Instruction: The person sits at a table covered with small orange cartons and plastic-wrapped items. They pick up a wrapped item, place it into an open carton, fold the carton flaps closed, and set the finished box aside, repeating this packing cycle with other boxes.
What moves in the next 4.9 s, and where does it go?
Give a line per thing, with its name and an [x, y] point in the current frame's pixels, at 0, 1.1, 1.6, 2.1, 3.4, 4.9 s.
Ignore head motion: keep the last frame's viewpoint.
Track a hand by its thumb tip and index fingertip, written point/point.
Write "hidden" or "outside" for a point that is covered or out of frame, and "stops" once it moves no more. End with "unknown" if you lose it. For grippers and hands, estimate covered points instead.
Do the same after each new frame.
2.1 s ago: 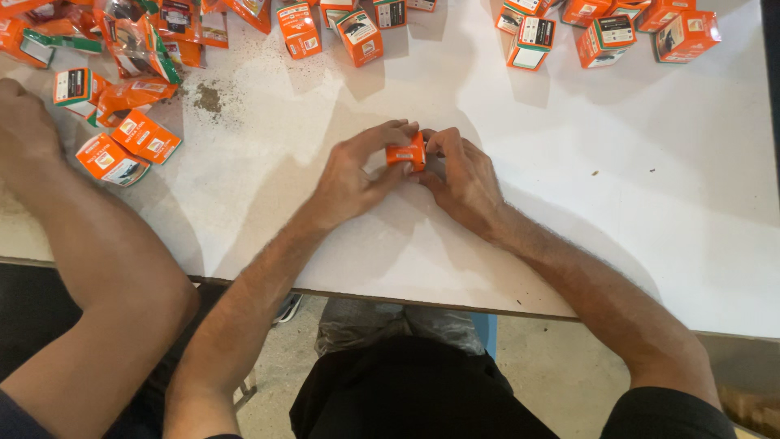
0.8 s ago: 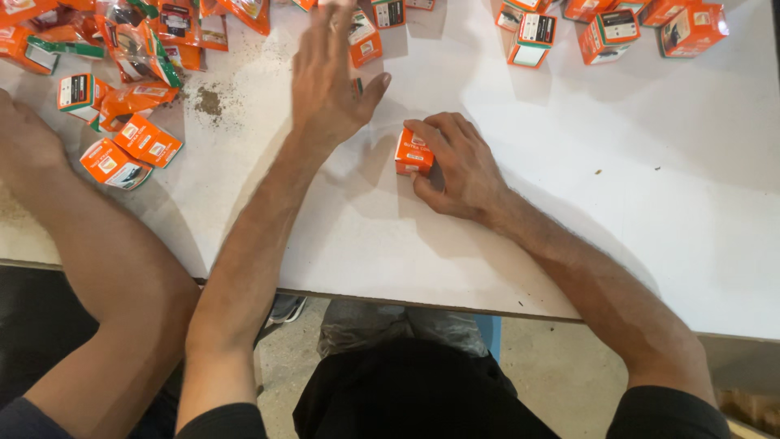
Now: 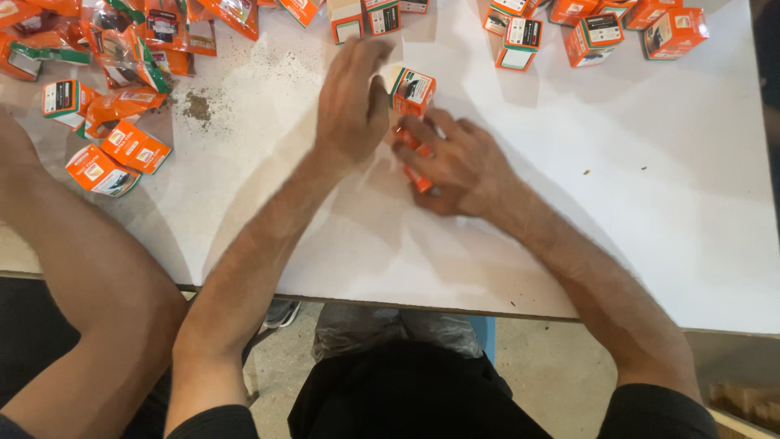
small orange carton: hidden [443, 136] [402, 164] [397, 171] [409, 156] [404, 153]
right hand: [426, 175]/[408, 143] [427, 160]/[438, 114] [401, 196]/[410, 140] [391, 201]/[398, 149] [412, 185]/[420, 138] [420, 181]/[414, 145]

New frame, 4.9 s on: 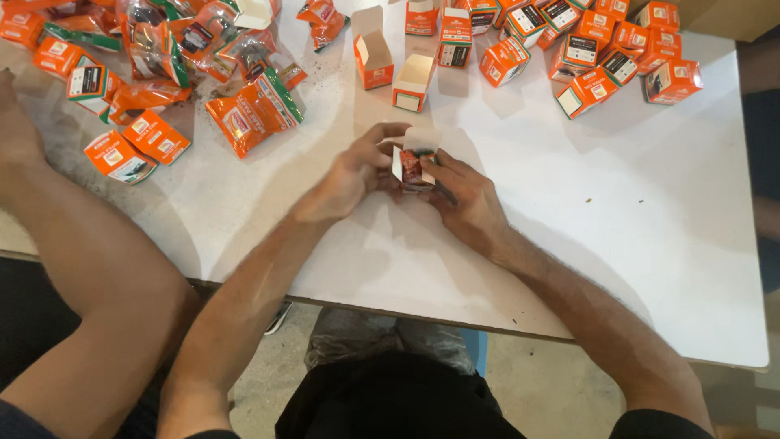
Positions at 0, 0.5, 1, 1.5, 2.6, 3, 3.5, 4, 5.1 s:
small orange carton: [416, 168] [427, 171] [421, 170] [499, 110] [551, 72] stops
small orange carton: [413, 83] [413, 83] [413, 83] [413, 83] [436, 180] [427, 167] [425, 161] [422, 162] [422, 168]
orange plastic-wrapped item: [253, 112] [253, 112] [253, 112] [253, 112] [434, 158] [423, 158] [419, 156] [421, 160] hidden
left hand: [399, 165]/[410, 140] [428, 168]/[430, 147] [415, 189]/[421, 176] [400, 134]/[400, 85] [426, 184]/[419, 158] [431, 183]/[425, 162] [419, 155]/[411, 125] [425, 149]/[406, 148] [420, 183]/[425, 158]
right hand: [426, 197]/[424, 162] [426, 196]/[438, 167] [422, 193]/[444, 163] [474, 148]/[500, 102] [425, 193]/[432, 162] [422, 193]/[425, 146] [422, 188]/[425, 146] [430, 189]/[436, 139] [434, 185]/[445, 153]

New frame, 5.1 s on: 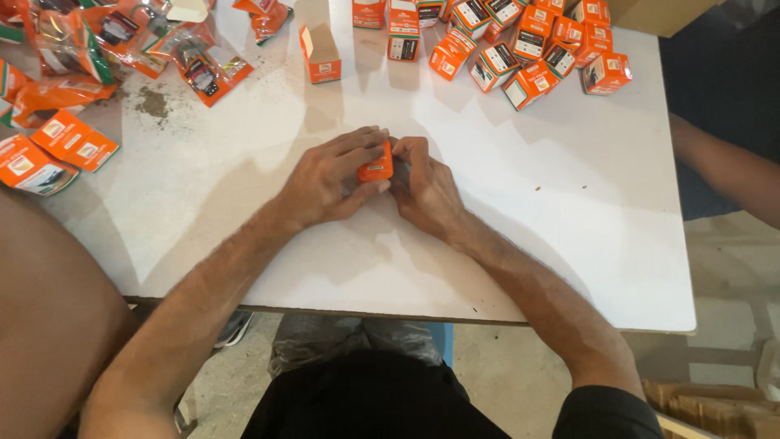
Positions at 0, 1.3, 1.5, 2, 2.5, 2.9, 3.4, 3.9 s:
small orange carton: [377, 163] [466, 72] stops
small orange carton: [321, 55] [383, 149] [379, 153] [385, 157] [390, 162] [376, 151] [373, 153] [376, 158]
orange plastic-wrapped item: [207, 69] [207, 69] [210, 59] [362, 150] [383, 160] [377, 150] [370, 151] hidden
left hand: [376, 179]/[379, 154] [314, 110]/[321, 92] [210, 71]/[225, 46] [351, 161]/[352, 143] [380, 177]/[373, 148] [370, 152]/[361, 127] [355, 139]/[363, 142] [381, 176]/[384, 143]
right hand: [391, 180]/[399, 148] [379, 174]/[388, 134] [373, 180]/[384, 149] [381, 185]/[389, 147] [378, 186]/[386, 141] [378, 185]/[386, 137] [382, 181]/[380, 142] [390, 173]/[403, 140]

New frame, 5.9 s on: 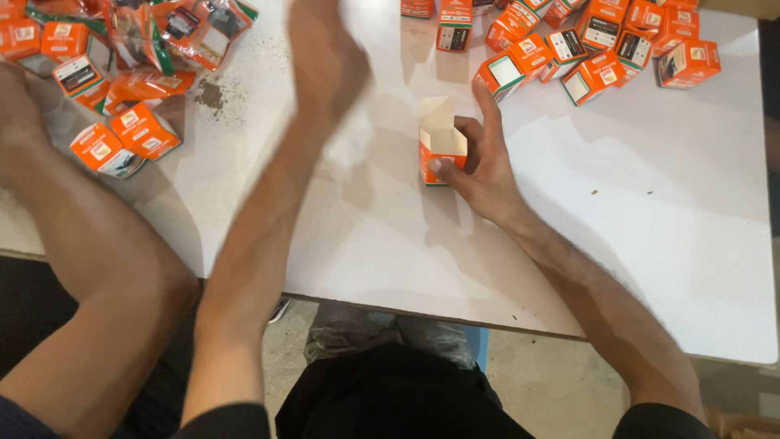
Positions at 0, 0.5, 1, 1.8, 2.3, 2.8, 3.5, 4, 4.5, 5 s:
small orange carton: [442, 154] [433, 155] [438, 158] [424, 149] [425, 149] [427, 149] [488, 31] hidden hidden hidden
small orange carton: [418, 7] [418, 7] [418, 7] [418, 7] [418, 7] [418, 7] outside [421, 103] [446, 139] [440, 134]
orange plastic-wrapped item: hidden [368, 91] [434, 157] [422, 142] [424, 148] hidden hidden hidden hidden hidden
orange plastic-wrapped item: [217, 34] [217, 34] [217, 34] [217, 34] [217, 34] [217, 34] [217, 34] [290, 55] [391, 84] [441, 130]
left hand: [357, 12]/outside [362, 103]/[361, 55] [415, 168]/[441, 147] [421, 134]/[421, 130] [417, 131]/[422, 112] [424, 163]/[429, 146] [423, 26]/outside [279, 7]/outside [391, 112]/[385, 83] [438, 151]/[445, 130]
right hand: [433, 163]/[473, 90] [424, 179]/[433, 135] [428, 183]/[433, 143] [428, 175]/[435, 130] [428, 176]/[439, 146] [425, 169]/[456, 137] [471, 51]/outside [408, 126]/[422, 88] [439, 168]/[450, 124] [431, 170]/[442, 128]

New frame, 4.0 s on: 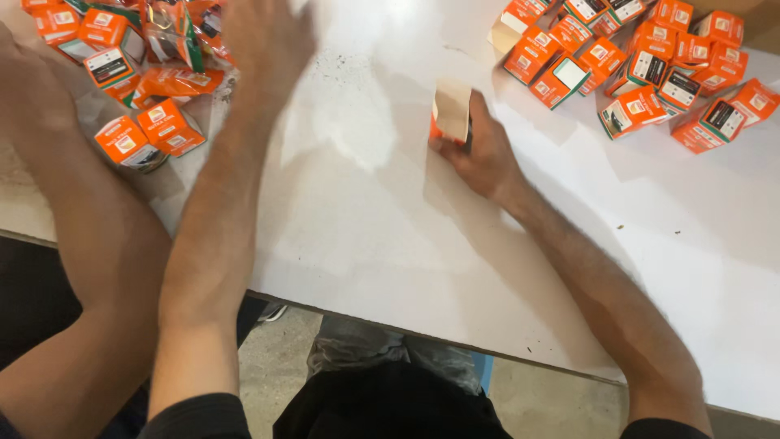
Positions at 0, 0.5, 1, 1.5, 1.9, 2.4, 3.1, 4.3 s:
small orange carton: [450, 119] [472, 159] [466, 153] [459, 152] [456, 158] [464, 162] [463, 169] hidden
orange plastic-wrapped item: [326, 62] [429, 103] [473, 152] [462, 152] [461, 158] hidden hidden hidden
left hand: [313, 11]/outside [419, 127]/[417, 97] [463, 170]/[473, 149] [465, 155]/[463, 140] [442, 125]/[455, 146] [458, 170]/[473, 143] [450, 180]/[446, 180] [261, 16]/[247, 10]
right hand: [433, 141]/[451, 103] [462, 186]/[478, 143] [453, 188]/[468, 146] [450, 189]/[480, 139] [456, 190]/[464, 154] [456, 185]/[478, 155] [460, 188]/[470, 167] [474, 161]/[498, 106]

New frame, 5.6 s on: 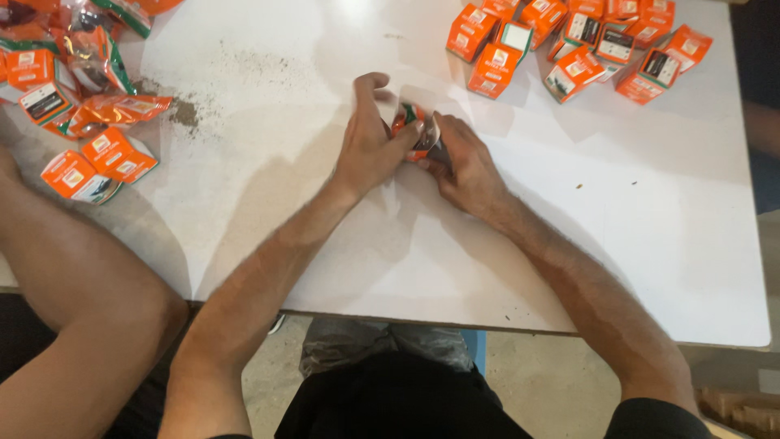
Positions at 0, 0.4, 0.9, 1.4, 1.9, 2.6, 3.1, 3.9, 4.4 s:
small orange carton: hidden hidden hidden hidden hidden [387, 48] [394, 65] [419, 152] [414, 138]
orange plastic-wrapped item: hidden hidden hidden hidden hidden hidden outside [417, 140] [414, 132]
left hand: [415, 127]/[402, 104] [410, 118]/[395, 121] [408, 118]/[412, 109] [412, 151]/[419, 133] [395, 141]/[391, 108] [358, 25]/[383, 3] outside [413, 160]/[423, 123] [411, 132]/[400, 102]
right hand: [421, 165]/[431, 112] [424, 160]/[425, 111] [425, 162]/[427, 134] [425, 158]/[440, 128] [411, 151]/[410, 94] [375, 62]/outside [387, 89]/[394, 42] [408, 167]/[414, 132] [409, 169]/[413, 128]

